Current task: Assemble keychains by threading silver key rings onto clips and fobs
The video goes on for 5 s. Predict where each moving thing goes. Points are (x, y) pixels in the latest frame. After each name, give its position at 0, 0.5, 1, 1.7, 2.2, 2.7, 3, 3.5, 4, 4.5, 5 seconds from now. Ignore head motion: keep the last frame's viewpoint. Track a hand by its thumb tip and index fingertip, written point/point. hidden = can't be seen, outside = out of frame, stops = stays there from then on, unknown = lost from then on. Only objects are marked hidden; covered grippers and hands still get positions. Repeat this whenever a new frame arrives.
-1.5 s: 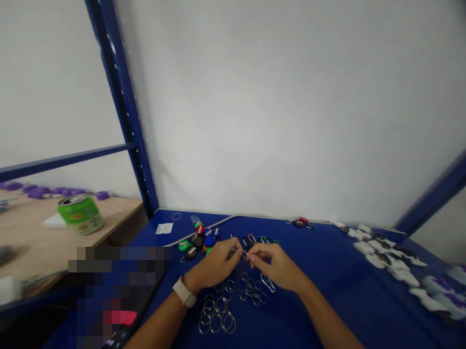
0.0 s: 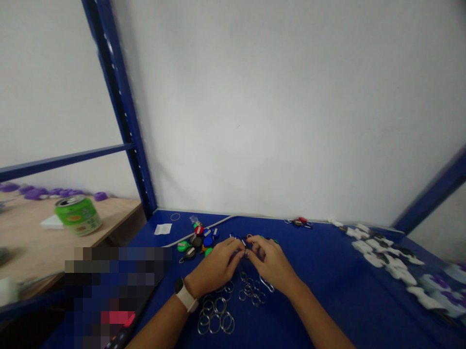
silver carabiner clip: (267, 284) (267, 284) (267, 284) (267, 284) (267, 284) (267, 284) (267, 284) (268, 280) (264, 258) (251, 252) (247, 249)
silver key ring: (245, 250) (247, 250) (247, 250) (221, 298) hidden hidden hidden hidden hidden hidden hidden
left hand: (243, 252)/(247, 257) (244, 257)/(248, 259) (247, 264)/(249, 266) (230, 240)/(235, 235) (233, 249)/(241, 241) (208, 232)/(211, 231) (202, 233)/(205, 229) (205, 232)/(207, 226) (227, 238)/(231, 232) (256, 269)/(258, 245) (251, 256)/(253, 257)
right hand: (249, 251)/(246, 249) (249, 245)/(256, 256) (246, 244)/(253, 257) (221, 299)/(228, 303) (248, 246)/(249, 255) (259, 246)/(263, 255) (261, 274)/(269, 275) (267, 283)/(269, 279) (259, 260)/(267, 263) (256, 246)/(259, 250) (253, 244)/(257, 249)

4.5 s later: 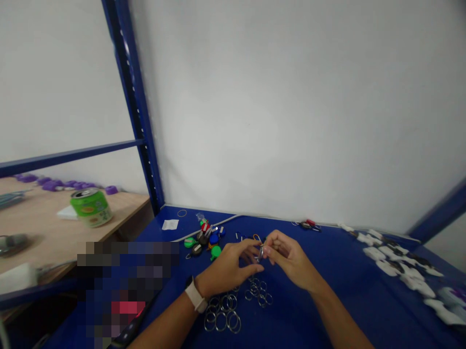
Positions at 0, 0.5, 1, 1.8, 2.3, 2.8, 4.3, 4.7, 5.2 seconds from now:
silver carabiner clip: (261, 252) (257, 248) (255, 250) (255, 250) (255, 252) (255, 254) (248, 244) (246, 245) (237, 245)
left hand: (263, 269)/(265, 245) (258, 255)/(260, 257) (261, 259)/(256, 256) (260, 256)/(260, 254) (258, 258)/(255, 259) (257, 260)/(257, 262) (251, 251)/(249, 249) (248, 253)/(246, 251) (237, 247)/(235, 249)
right hand: (264, 245)/(266, 250) (261, 244)/(264, 249) (262, 243)/(264, 247) (263, 241)/(265, 246) (260, 244)/(262, 248) (259, 244)/(262, 250) (256, 277)/(259, 285) (255, 250)/(256, 260) (264, 242)/(263, 251)

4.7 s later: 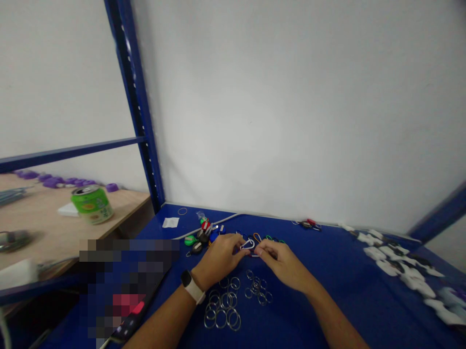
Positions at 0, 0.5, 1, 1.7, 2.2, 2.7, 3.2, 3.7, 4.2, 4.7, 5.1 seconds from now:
red round fob: (312, 222) (312, 222) (312, 222) (312, 222) (312, 222) (312, 222) (308, 221) (305, 221) (312, 229) (323, 241) (335, 255)
black round fob: (307, 225) (307, 225) (307, 225) (307, 225) (307, 225) (307, 225) (307, 225) (307, 225) (307, 225) (307, 229) (261, 232)
black carabiner clip: (317, 228) (317, 228) (317, 228) (317, 228) (317, 228) (317, 228) (317, 228) (317, 228) (317, 228) (291, 241) (271, 251)
silver key ring: (296, 223) (296, 223) (296, 223) (296, 223) (296, 223) (296, 223) (296, 223) (296, 223) (296, 223) (296, 223) (252, 233)
left hand: (249, 252)/(247, 250) (238, 246)/(236, 248) (238, 249)/(236, 250) (246, 254)/(249, 255) (245, 252)/(250, 254) (244, 251)/(249, 252) (244, 251)/(249, 251) (244, 251)/(249, 252) (245, 252)/(250, 253) (243, 251)/(250, 251) (248, 242)/(247, 222)
right hand: (256, 249)/(257, 259) (265, 241)/(265, 250) (267, 240)/(267, 250) (293, 232)/(299, 222) (294, 231)/(300, 222) (300, 229)/(303, 224) (307, 226)/(305, 222) (307, 223)/(303, 218) (325, 242)/(321, 240) (303, 231)/(307, 232) (264, 237)/(261, 230)

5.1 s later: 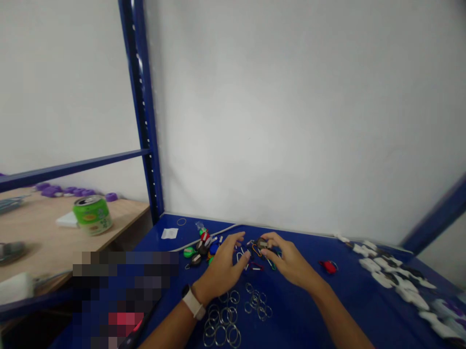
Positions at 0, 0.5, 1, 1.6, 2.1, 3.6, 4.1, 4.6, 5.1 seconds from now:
black round fob: (262, 243) (250, 249) (248, 251) (248, 254) (241, 244) (245, 246) (241, 261) (238, 257) (235, 253)
black carabiner clip: (270, 262) hidden hidden hidden hidden hidden (264, 285) stops
silver key ring: (251, 244) hidden hidden hidden hidden (247, 259) (252, 257) (251, 260) (249, 256)
left hand: (247, 253)/(246, 234) (250, 254)/(253, 243) (251, 254)/(247, 251) (255, 261)/(255, 252) (245, 245)/(245, 238) (248, 248)/(249, 237) (256, 273)/(259, 265) (253, 261)/(250, 265) (246, 252)/(249, 254)
right hand: (263, 248)/(260, 241) (256, 255)/(252, 252) (257, 255)/(254, 263) (256, 259)/(250, 261) (258, 260)/(250, 263) (249, 262)/(247, 267) (256, 254)/(255, 261) (254, 261)/(256, 270) (255, 256)/(252, 266)

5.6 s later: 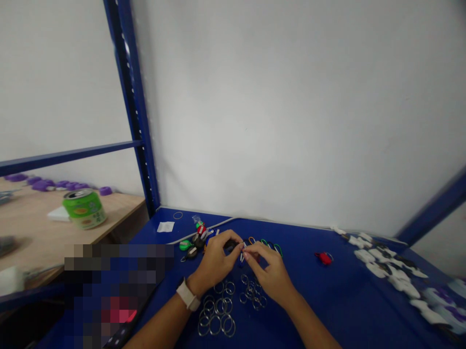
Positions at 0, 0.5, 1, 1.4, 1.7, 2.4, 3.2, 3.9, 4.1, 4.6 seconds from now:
left hand: (243, 244)/(244, 246) (245, 249)/(248, 252) (243, 247)/(246, 251) (244, 249)/(246, 252) (244, 251)/(247, 251) (243, 248)/(246, 251) (245, 252)/(248, 253) (243, 253)/(247, 256) stops
right hand: (246, 252)/(243, 256) (251, 246)/(251, 258) (249, 249)/(248, 261) (249, 250)/(248, 259) (250, 248)/(249, 259) (250, 248)/(247, 253) (251, 250)/(250, 258) (251, 253)/(251, 260) (254, 251)/(255, 259) (249, 253)/(248, 257)

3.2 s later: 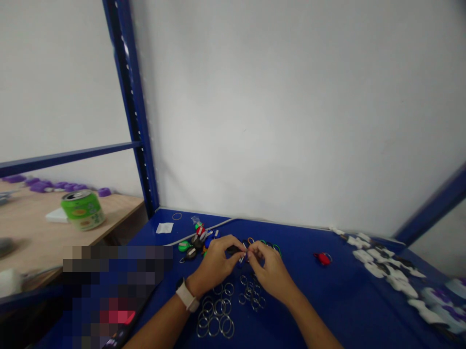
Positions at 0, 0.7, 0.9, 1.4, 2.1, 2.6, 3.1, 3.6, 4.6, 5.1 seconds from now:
black round fob: hidden (232, 252) (232, 253) (232, 253) (235, 260) (222, 240) (229, 245) (228, 248) hidden hidden
black carabiner clip: (258, 277) (258, 277) (258, 277) (258, 277) (258, 277) (258, 277) (258, 277) (258, 277) (256, 276) (251, 255)
silver key ring: (246, 250) (245, 252) (248, 254) (245, 253) (251, 254) (225, 291) hidden hidden hidden hidden
left hand: (244, 253)/(246, 254) (242, 254)/(245, 256) (243, 254)/(245, 256) (242, 255)/(244, 257) (245, 263)/(246, 264) (228, 238)/(230, 238) (235, 251)/(240, 239) (231, 252)/(240, 244) (241, 258)/(246, 260) (254, 269)/(251, 267)
right hand: (250, 251)/(249, 259) (249, 253)/(249, 261) (252, 251)/(254, 260) (248, 254)/(246, 258) (254, 246)/(257, 257) (227, 293)/(226, 293) (255, 248)/(254, 257) (255, 251)/(254, 260) (258, 276)/(258, 280) (251, 250)/(253, 257)

